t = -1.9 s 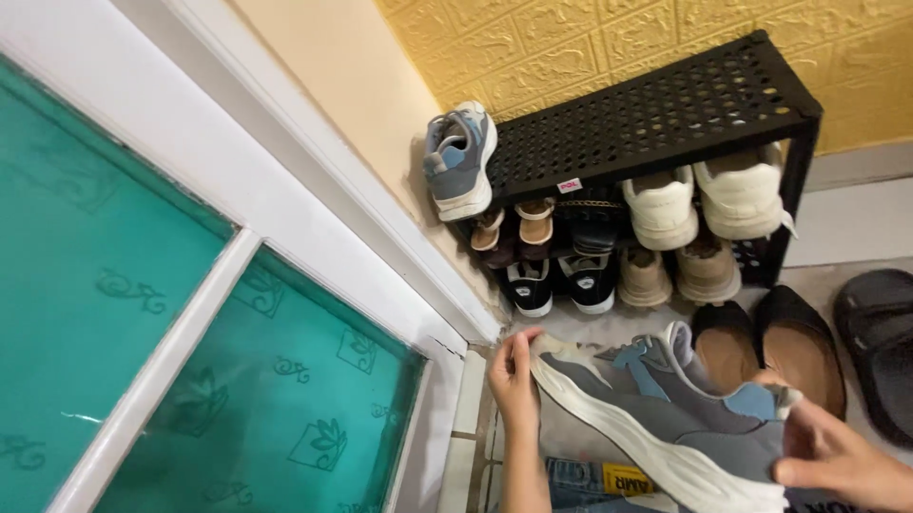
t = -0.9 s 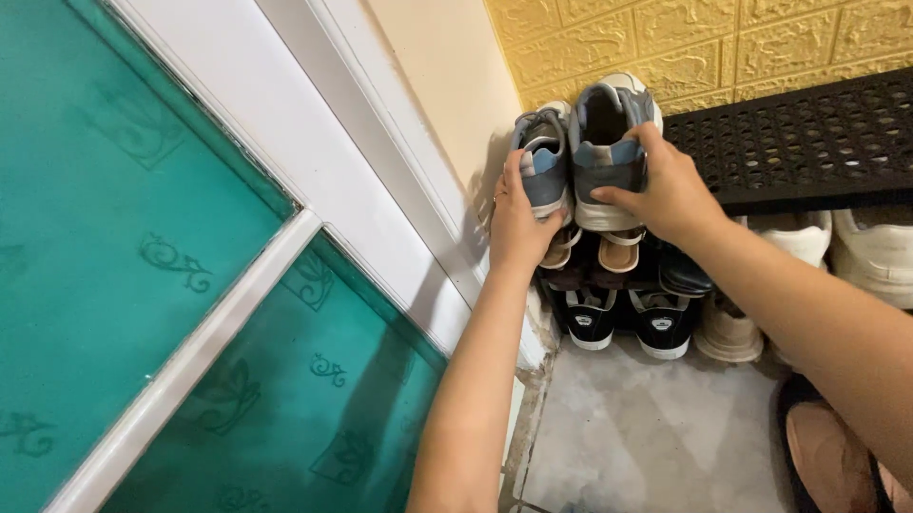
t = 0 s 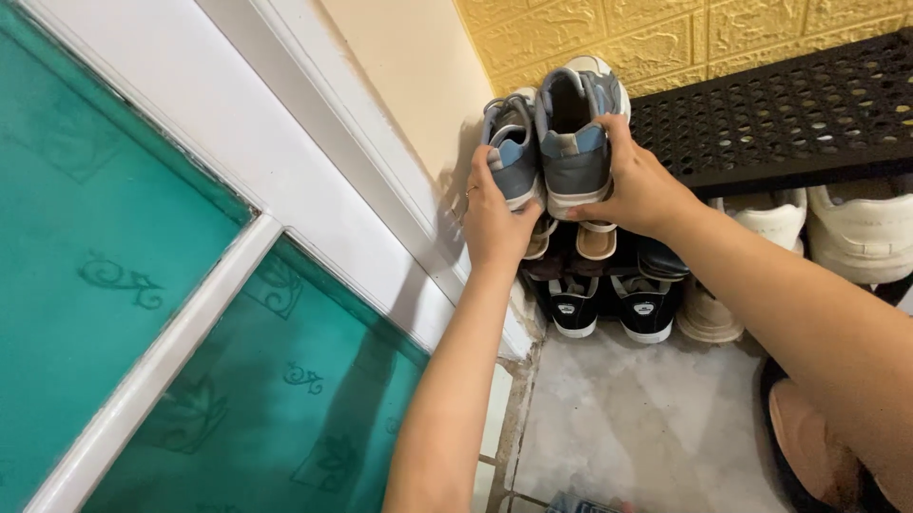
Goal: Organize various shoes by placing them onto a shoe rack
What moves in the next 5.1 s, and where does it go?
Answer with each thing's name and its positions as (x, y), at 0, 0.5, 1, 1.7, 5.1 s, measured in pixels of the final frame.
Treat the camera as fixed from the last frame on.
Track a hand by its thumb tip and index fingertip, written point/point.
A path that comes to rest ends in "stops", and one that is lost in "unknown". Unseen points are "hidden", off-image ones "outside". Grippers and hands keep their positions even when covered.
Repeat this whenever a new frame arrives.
gray and blue sneaker: (578, 138) (585, 137) (612, 142) stops
gray and blue sneaker: (512, 150) (517, 150) (532, 166) stops
left hand: (527, 197)/(485, 144) (536, 201)/(489, 142) (700, 372)/(655, 311) outside/(867, 511) outside
right hand: (565, 219)/(592, 131) (571, 215)/(595, 132) (755, 371)/(804, 279) outside unknown

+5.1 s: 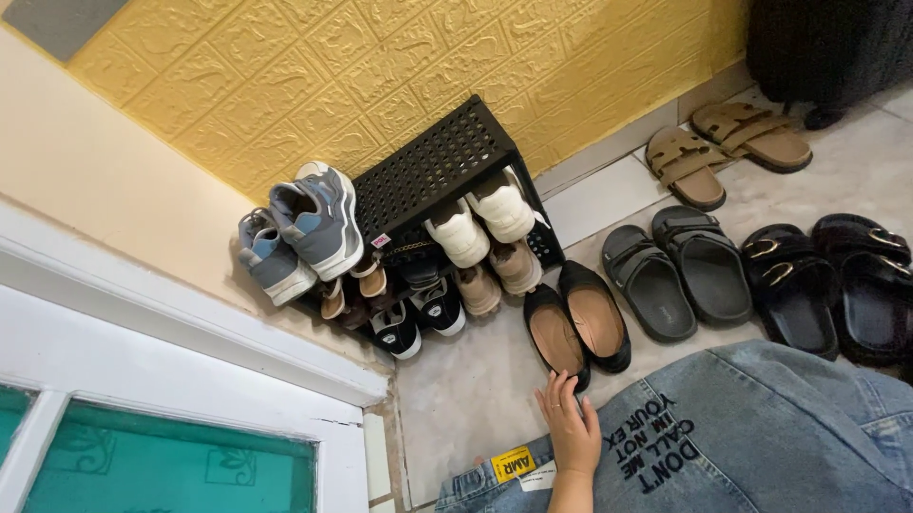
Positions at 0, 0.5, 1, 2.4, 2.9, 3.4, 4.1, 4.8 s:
brown sandal with white straps: hidden hidden hidden hidden hidden (764, 233) (459, 392) (444, 399)
brown sandal with white straps: hidden hidden hidden hidden hidden (839, 143) (484, 361) (494, 370)
left hand: (582, 399)/(580, 381) (583, 401)/(579, 382) (585, 401)/(579, 381) (658, 371)/(648, 344) (847, 327)/(830, 278) (667, 306)/(642, 270) (453, 401)/(450, 406) (482, 421)/(433, 427)

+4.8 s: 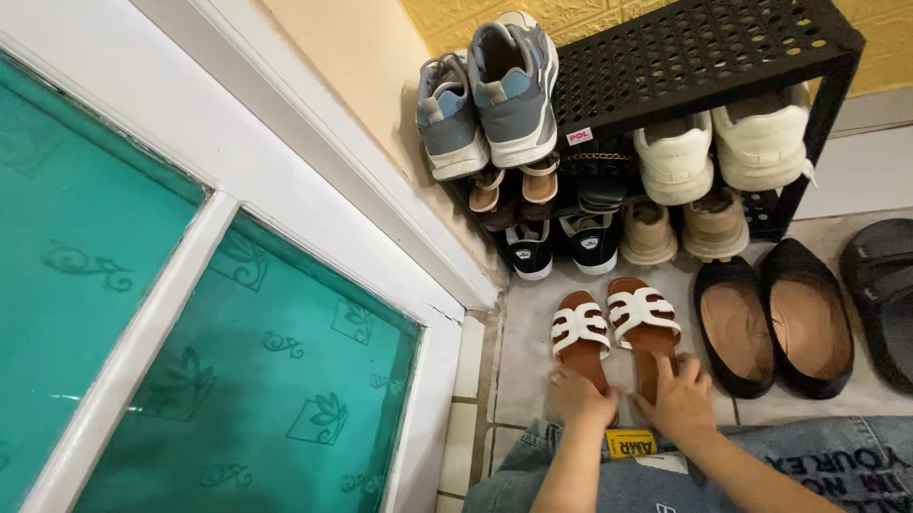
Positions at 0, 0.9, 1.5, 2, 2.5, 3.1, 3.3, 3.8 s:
brown sandal with white straps: (581, 343) (577, 348) (583, 217) (584, 89) (594, 91) (591, 83) stops
brown sandal with white straps: (646, 335) (656, 327) (697, 183) (705, 64) (710, 70) (699, 63) (677, 66) (675, 65)
left hand: (622, 385)/(556, 366) (585, 393)/(557, 373) (558, 291)/(553, 265) (621, 131)/(589, 111) (643, 131)/(597, 107) (635, 133)/(589, 108) (632, 134)/(586, 110) (626, 140)/(578, 109)
right hand: (630, 392)/(661, 353) (663, 374)/(673, 344) (739, 277)/(735, 207) (698, 139)/(717, 80) (699, 133)/(718, 78) (667, 119)/(700, 71) (643, 133)/(674, 83) (645, 119)/(669, 85)

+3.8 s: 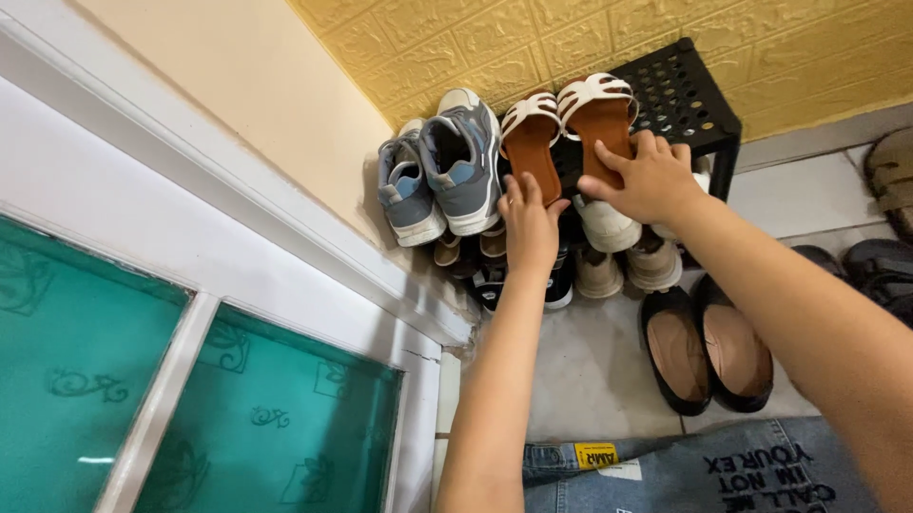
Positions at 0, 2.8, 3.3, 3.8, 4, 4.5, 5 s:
black pointed flat shoe: (675, 351) (675, 351) (675, 351) (675, 351) (675, 351) (645, 353) (639, 364)
left hand: (567, 199)/(524, 173) (590, 410)/(599, 396) (588, 414)/(599, 400) (641, 409)/(637, 390) (686, 411)/(667, 383) (626, 415)/(634, 404) (618, 396)/(611, 388)

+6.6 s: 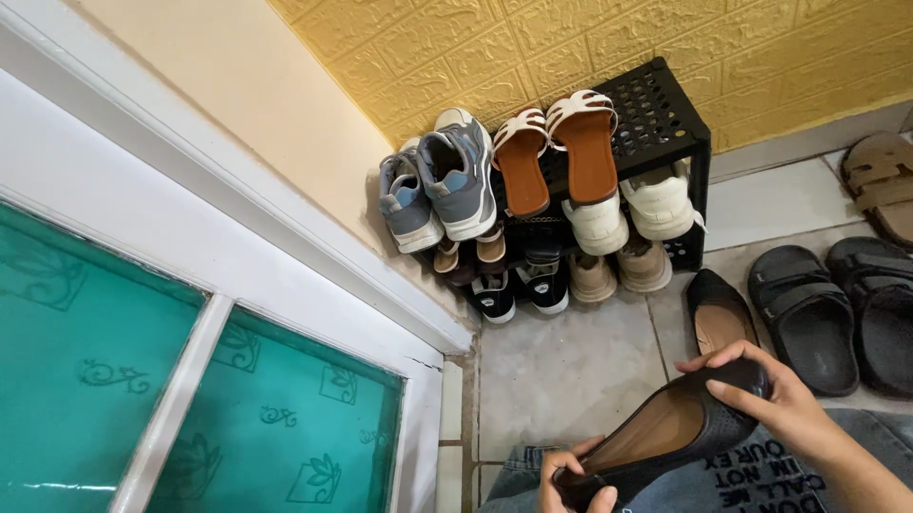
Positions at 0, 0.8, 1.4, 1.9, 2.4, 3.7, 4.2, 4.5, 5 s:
black pointed flat shoe: (659, 432) (662, 431) (592, 429) (561, 418) (579, 420) (572, 426) (562, 413) (588, 418) (603, 424)
black pointed flat shoe: (720, 316) (720, 316) (719, 333) (717, 330) (651, 423) (649, 477) (639, 459) (668, 485) (684, 486)
left hand: (609, 471)/(584, 471) (616, 483)/(588, 495) (535, 454)/(543, 457) (537, 441)/(544, 453) (657, 476)/(610, 411) (602, 512)/outside (606, 502)/outside (616, 505)/outside (619, 495)/outside
right hand: (710, 383)/(709, 373) (698, 364)/(689, 353) (712, 380)/(722, 366) (717, 368)/(719, 357) (694, 449)/(682, 446) (676, 418)/(632, 360) (662, 406)/(628, 355) (637, 418)/(584, 340) (608, 387)/(572, 337)

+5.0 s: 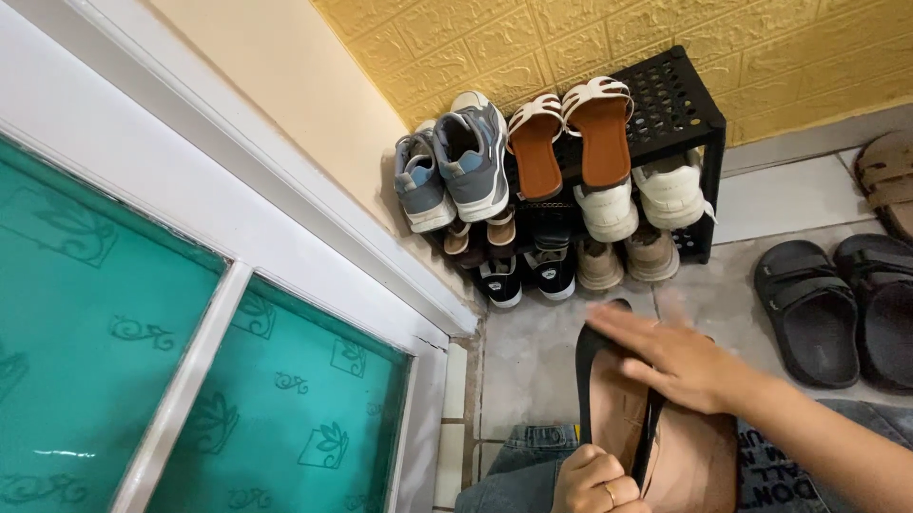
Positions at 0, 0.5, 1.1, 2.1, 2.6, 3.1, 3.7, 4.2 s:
black pointed flat shoe: (616, 396) (583, 376) (536, 371) (638, 362) (634, 416) (557, 327) (510, 121) (520, 128)
black pointed flat shoe: (693, 456) (657, 390) (700, 370) (696, 411) (690, 401) (737, 308) (570, 100) (582, 116)
left hand: (626, 469)/outside (641, 431)/(617, 448) (521, 354)/(516, 378) (688, 429)/(673, 431) (655, 431)/(629, 394) (557, 385)/(570, 326) (521, 181)/(535, 147) (550, 187)/(518, 150)
right hand: (620, 367)/(586, 319) outside/(646, 437) (737, 422)/(750, 413) (706, 430)/(679, 427) (677, 438)/(679, 428) (725, 405)/(743, 383) (582, 182)/(572, 151) (578, 195)/(621, 105)

